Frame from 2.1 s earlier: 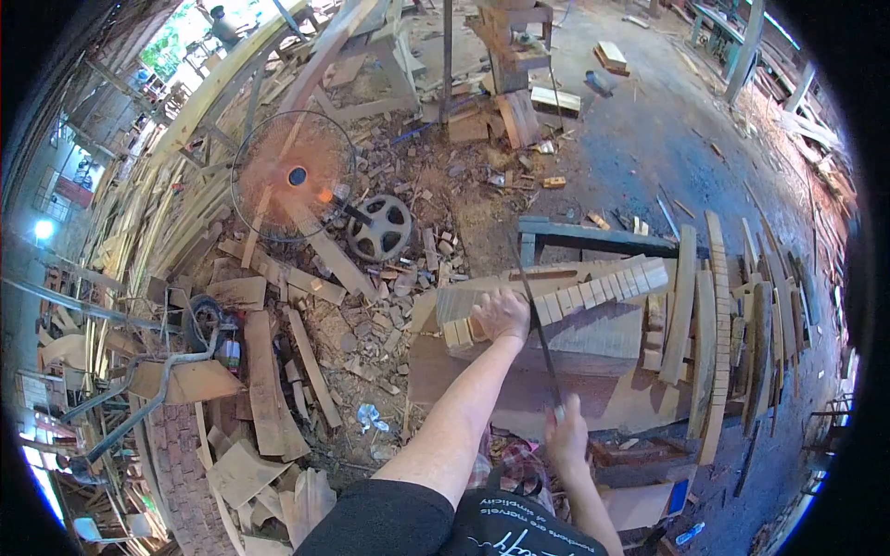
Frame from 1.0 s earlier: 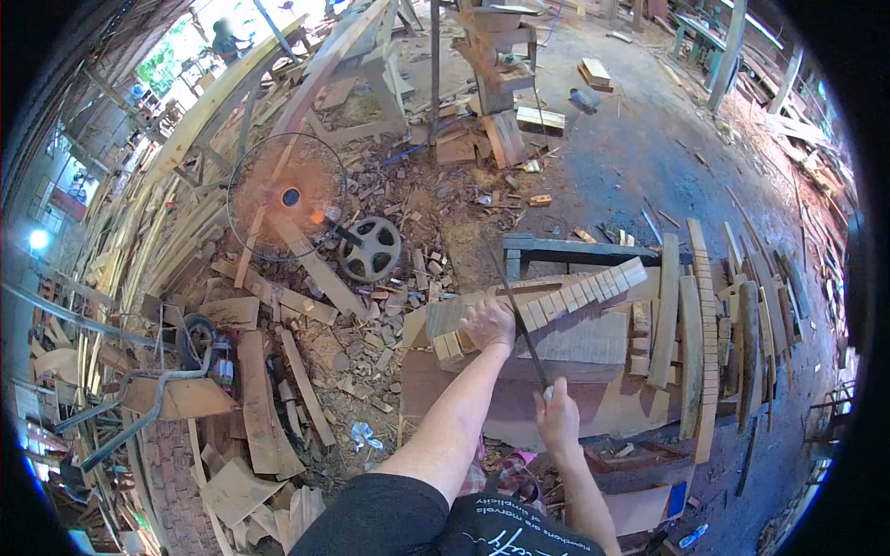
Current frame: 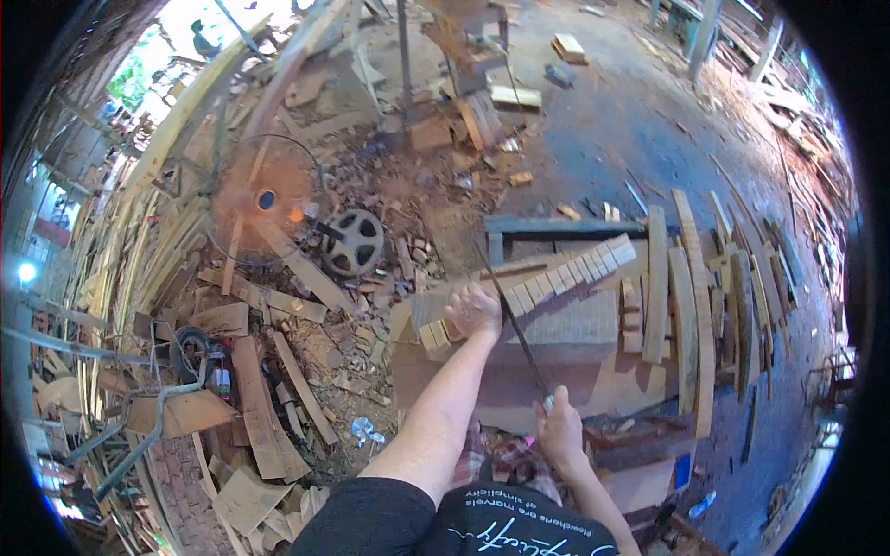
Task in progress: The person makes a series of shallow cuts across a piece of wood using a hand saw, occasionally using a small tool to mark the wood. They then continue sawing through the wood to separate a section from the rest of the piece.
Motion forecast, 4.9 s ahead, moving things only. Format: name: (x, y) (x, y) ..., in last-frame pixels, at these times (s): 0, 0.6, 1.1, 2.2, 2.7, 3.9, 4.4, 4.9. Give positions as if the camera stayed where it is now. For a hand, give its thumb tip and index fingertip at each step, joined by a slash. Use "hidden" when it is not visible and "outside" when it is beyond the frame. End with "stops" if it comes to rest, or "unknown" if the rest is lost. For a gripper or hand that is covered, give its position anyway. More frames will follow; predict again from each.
hand saw with light handle: (515, 325) (519, 337) (511, 319) (508, 309) (508, 303) (513, 326) (511, 321) (506, 313)
right hand: (538, 403)/(553, 397) (539, 409)/(555, 403) (537, 401)/(551, 389) (528, 366)/(541, 359) (529, 367)/(540, 362) (541, 379)/(553, 378) (541, 383)/(551, 379) (533, 370)/(541, 364)

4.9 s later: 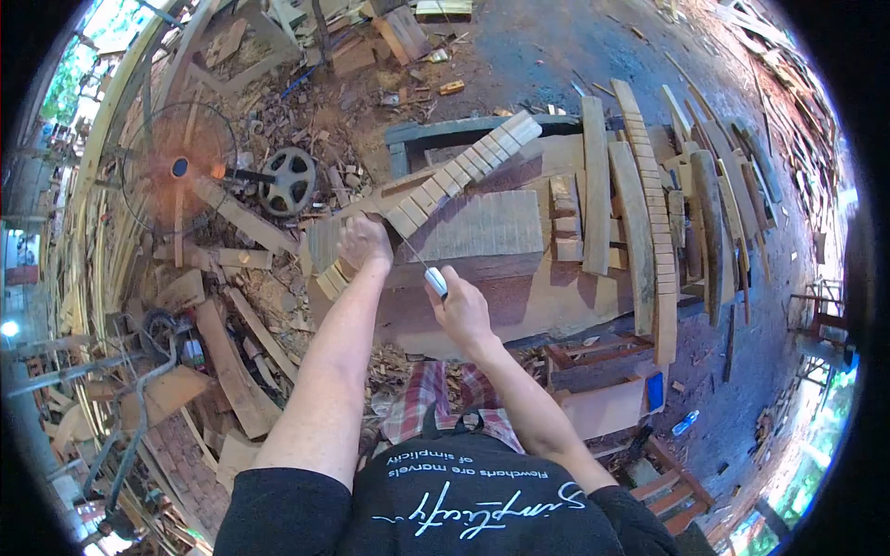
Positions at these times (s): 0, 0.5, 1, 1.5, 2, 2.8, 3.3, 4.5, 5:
hand saw with light handle: (394, 229) (399, 237) (387, 221) (413, 263) (410, 256) (383, 224) (394, 237) (379, 218) (381, 216)
right hand: (434, 292)/(444, 284) (443, 306)/(453, 293) (438, 296)/(453, 292) (464, 354)/(479, 350) (465, 346)/(481, 346) (441, 309)/(457, 308) (449, 324)/(464, 322) (433, 296)/(447, 292) (432, 294)/(446, 289)

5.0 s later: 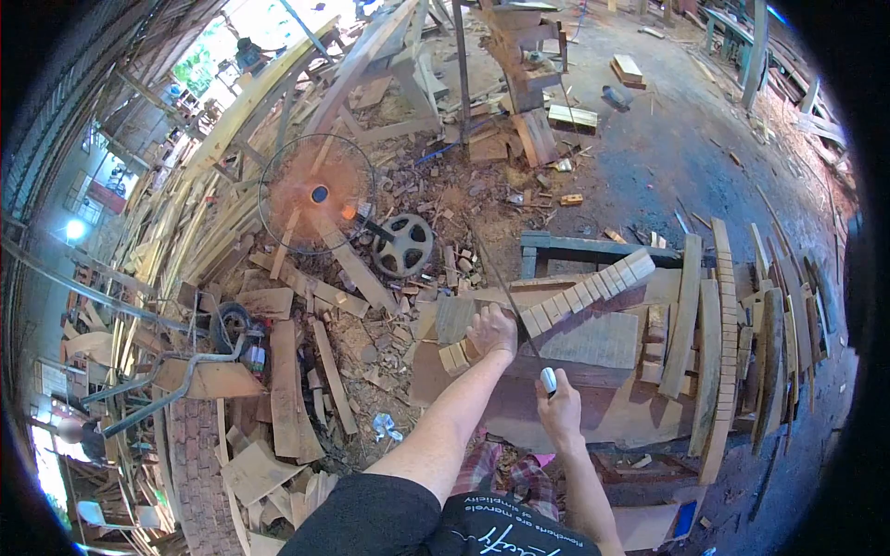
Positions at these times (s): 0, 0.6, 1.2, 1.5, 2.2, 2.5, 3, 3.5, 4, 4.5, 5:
hand saw with light handle: (515, 309) (518, 316) (521, 319) (526, 332) (513, 306) (514, 306) (514, 304) (516, 310) (528, 332) stops
right hand: (538, 385)/(551, 383) (542, 401)/(554, 402) (542, 392)/(554, 392) (547, 408)/(559, 408) (538, 384)/(551, 382) (540, 382)/(551, 382) (539, 380)/(552, 379) (544, 390)/(556, 391) (552, 419)/(565, 417) (551, 417)/(563, 417) (550, 410)/(560, 408)

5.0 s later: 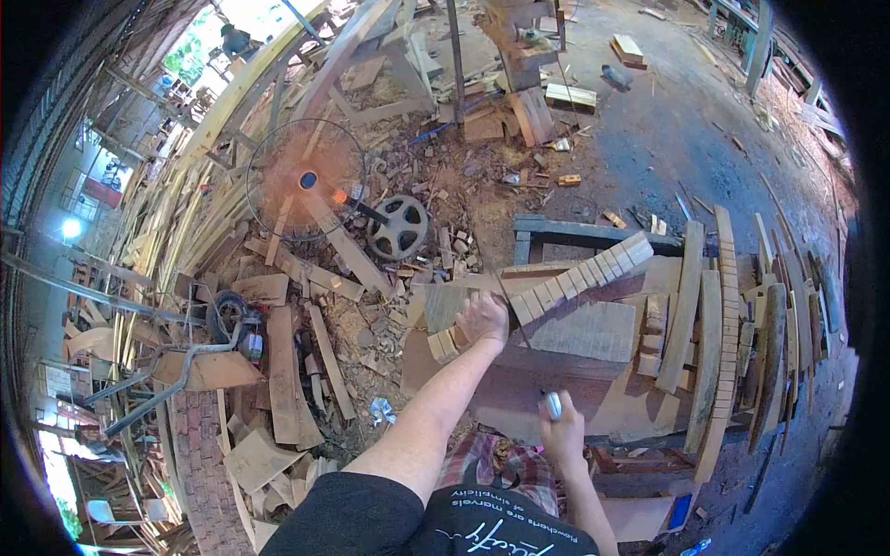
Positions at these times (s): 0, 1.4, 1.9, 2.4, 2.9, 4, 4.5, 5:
hand saw with light handle: (521, 325) (516, 316) (514, 317) (517, 320) (520, 335) (521, 330) (510, 300) (507, 293)
right hand: (541, 404)/(552, 403) (535, 380)/(546, 381) (531, 377)/(543, 377) (534, 384)/(544, 385) (540, 408)/(551, 396) (540, 419)/(550, 418) (530, 378)/(541, 376) (528, 374)/(539, 372)

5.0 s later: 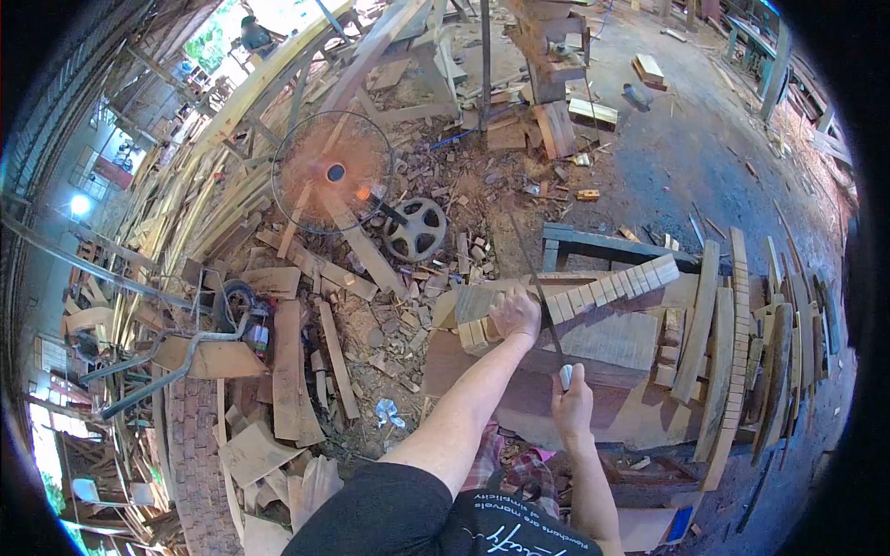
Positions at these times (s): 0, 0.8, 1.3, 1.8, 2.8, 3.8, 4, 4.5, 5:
hand saw with light handle: (541, 297) (549, 320) (546, 309) (544, 297) (553, 329) (546, 308) (544, 300) (550, 319) (553, 328)
right hand: (558, 377)/(568, 377) (563, 389)/(574, 389) (557, 383)/(569, 381) (555, 374)/(568, 371) (564, 413)/(577, 408) (559, 389)/(571, 389) (557, 375)/(569, 377) (557, 400)/(570, 404) (560, 407)/(573, 409)

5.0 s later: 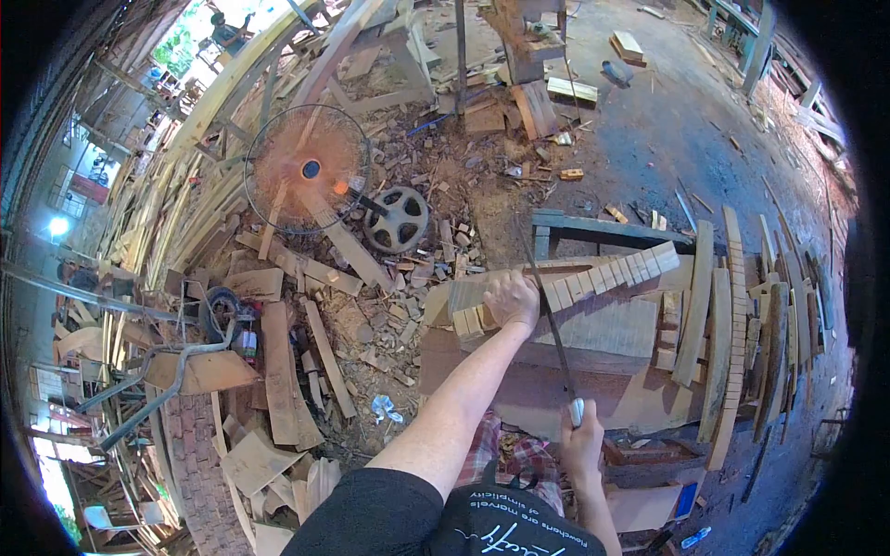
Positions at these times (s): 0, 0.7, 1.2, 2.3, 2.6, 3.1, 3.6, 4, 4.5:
hand saw with light handle: (552, 322) (542, 287) (542, 287) (543, 292) (547, 305) (547, 305) (543, 288) (546, 302) (544, 295)
right hand: (565, 403)/(578, 404) (558, 364)/(570, 366) (555, 366)/(568, 367) (555, 371)/(569, 374) (557, 392)/(570, 393) (557, 391)/(571, 392) (556, 374)/(569, 376) stops

